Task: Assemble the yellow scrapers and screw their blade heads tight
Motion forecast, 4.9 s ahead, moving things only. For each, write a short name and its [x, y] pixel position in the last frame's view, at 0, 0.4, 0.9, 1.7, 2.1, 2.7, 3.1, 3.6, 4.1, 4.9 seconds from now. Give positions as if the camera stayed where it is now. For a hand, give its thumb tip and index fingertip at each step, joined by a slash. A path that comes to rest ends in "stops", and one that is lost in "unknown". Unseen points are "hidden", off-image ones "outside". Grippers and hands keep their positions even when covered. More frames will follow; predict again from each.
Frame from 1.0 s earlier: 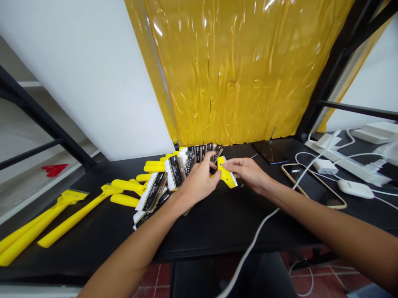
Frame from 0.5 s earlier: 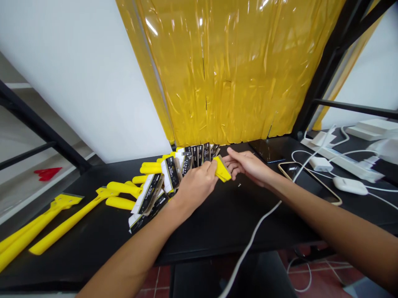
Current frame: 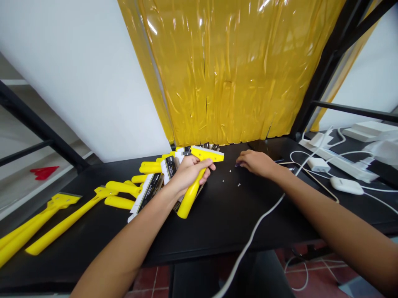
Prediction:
small silver screw: [230, 171] [230, 171] [230, 171] [230, 160] [229, 155] [223, 162] [222, 162] [218, 164] hidden hidden
left hand: [214, 161]/[214, 169] [213, 159]/[209, 167] [214, 161]/[209, 169] [217, 163]/[210, 169] [217, 164]/[211, 170] [219, 166]/[214, 174] [218, 167]/[213, 175] [219, 168]/[214, 175] [221, 170]/[216, 179] [221, 168]/[216, 175]
right hand: [242, 164]/[238, 165] [235, 156]/[233, 152] [235, 164]/[232, 159] [227, 157]/[231, 159] [228, 152]/[230, 153] [223, 163]/[223, 162] [222, 164]/[222, 160] [220, 167]/[218, 166] [219, 171]/[225, 171] [221, 170]/[222, 167]

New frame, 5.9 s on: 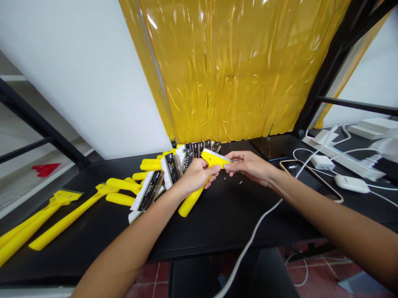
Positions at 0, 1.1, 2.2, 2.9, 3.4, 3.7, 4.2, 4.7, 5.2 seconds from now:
yellow short-handled scraper: [201, 179] [199, 180] [198, 180] [199, 178] [199, 176] [193, 170] stops
small screwdriver: hidden hidden [237, 146] [234, 154] [237, 152] [235, 151] [229, 150] stops
left hand: [223, 167]/[217, 176] [221, 163]/[213, 171] [218, 164]/[212, 169] [215, 161]/[211, 168] [212, 155]/[211, 166] [204, 150]/[206, 164] [203, 152]/[202, 168] stops
right hand: [224, 170]/[223, 164] [237, 162]/[239, 159] [242, 145]/[239, 143] [235, 157]/[232, 153] [234, 154]/[241, 155] [234, 154]/[236, 153] [230, 158]/[229, 150] [230, 156]/[234, 151] [232, 155]/[232, 159]

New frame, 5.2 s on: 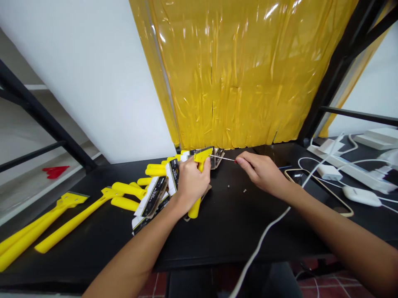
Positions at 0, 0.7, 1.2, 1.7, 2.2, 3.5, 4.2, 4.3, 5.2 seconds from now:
yellow short-handled scraper: [199, 177] [200, 178] [201, 179] [200, 179] [201, 179] [200, 177] [214, 186] stops
small screwdriver: [234, 160] [235, 159] [235, 160] [235, 160] [235, 161] [243, 183] [247, 160] [244, 164] [238, 166]
left hand: [209, 160]/[204, 175] [209, 160]/[205, 175] [210, 160]/[207, 175] [209, 160]/[207, 175] [212, 161]/[209, 176] [204, 157]/[207, 158] [231, 172]/[227, 170] [233, 174]/[228, 171] [233, 179]/[233, 174]
right hand: [237, 162]/[237, 166] [237, 161]/[238, 164] [236, 161]/[237, 164] [235, 165]/[232, 162] [237, 163]/[236, 167] [241, 190]/[242, 192] [232, 169]/[232, 167] [231, 171]/[231, 170] [227, 172]/[231, 165]

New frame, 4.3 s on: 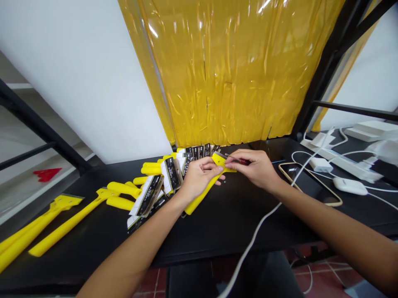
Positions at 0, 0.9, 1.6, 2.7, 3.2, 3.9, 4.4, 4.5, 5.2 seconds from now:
small screwdriver: [238, 160] [233, 162] [234, 165] [230, 170] [230, 166] [231, 168] [231, 166] [230, 166] [233, 171]

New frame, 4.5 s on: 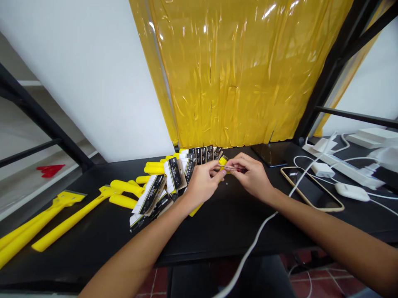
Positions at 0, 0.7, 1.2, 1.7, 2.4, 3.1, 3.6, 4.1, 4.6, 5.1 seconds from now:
yellow short-handled scraper: [210, 183] [211, 183] [213, 184] [211, 187] [210, 188] [217, 180] [216, 172] [196, 171] [207, 181] [207, 182]
small screwdriver: [234, 168] [237, 173] [236, 174] [236, 180] [235, 179] [242, 161] [246, 155] [230, 180] [243, 160] [239, 158]
tiny silver fastener: [226, 183] [226, 183] [226, 183] [226, 183] [226, 183] [226, 183] [226, 183] [226, 175] [225, 167] hidden
left hand: [227, 172]/[228, 173] [231, 173]/[229, 172] [229, 169]/[226, 159] [231, 171]/[228, 159] [231, 170]/[230, 161] [224, 169]/[225, 154] [218, 171]/[223, 161] [207, 156]/[205, 162] [223, 170]/[222, 175] [225, 171]/[221, 176]
right hand: [228, 168]/[227, 168] [232, 167]/[227, 168] [230, 167]/[226, 166] [231, 172]/[227, 169] [228, 173]/[227, 170] [226, 170]/[228, 167] [234, 154]/[230, 165] [226, 182]/[226, 184] [226, 168]/[226, 167] [225, 168]/[226, 162]

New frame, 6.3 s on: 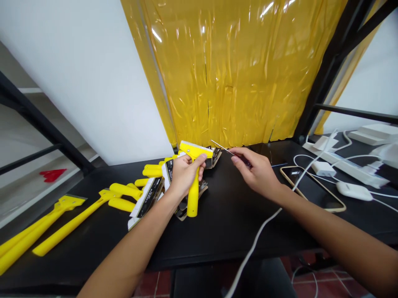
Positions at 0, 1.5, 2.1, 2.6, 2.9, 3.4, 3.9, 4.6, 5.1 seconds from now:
yellow short-handled scraper: [195, 175] [202, 185] [200, 187] [202, 187] [204, 183] [208, 177] [207, 183] [197, 180] [196, 178]
small screwdriver: [229, 151] [226, 164] [225, 167] [224, 168] [226, 165] [228, 164] [229, 166] [232, 160] [228, 158]
left hand: [209, 155]/[203, 164] [223, 170]/[219, 179] [220, 175]/[221, 182] [222, 178]/[220, 181] [222, 171]/[210, 168] [219, 177]/[225, 170] [218, 175]/[220, 175] [207, 157]/[204, 160] [205, 157]/[202, 161]
right hand: [234, 159]/[226, 152] [221, 170]/[219, 172] [219, 174]/[219, 178] [220, 174]/[221, 179] [221, 172]/[228, 176] [223, 169]/[232, 171] [226, 160]/[231, 171] [232, 162]/[232, 163] [232, 161]/[226, 161]

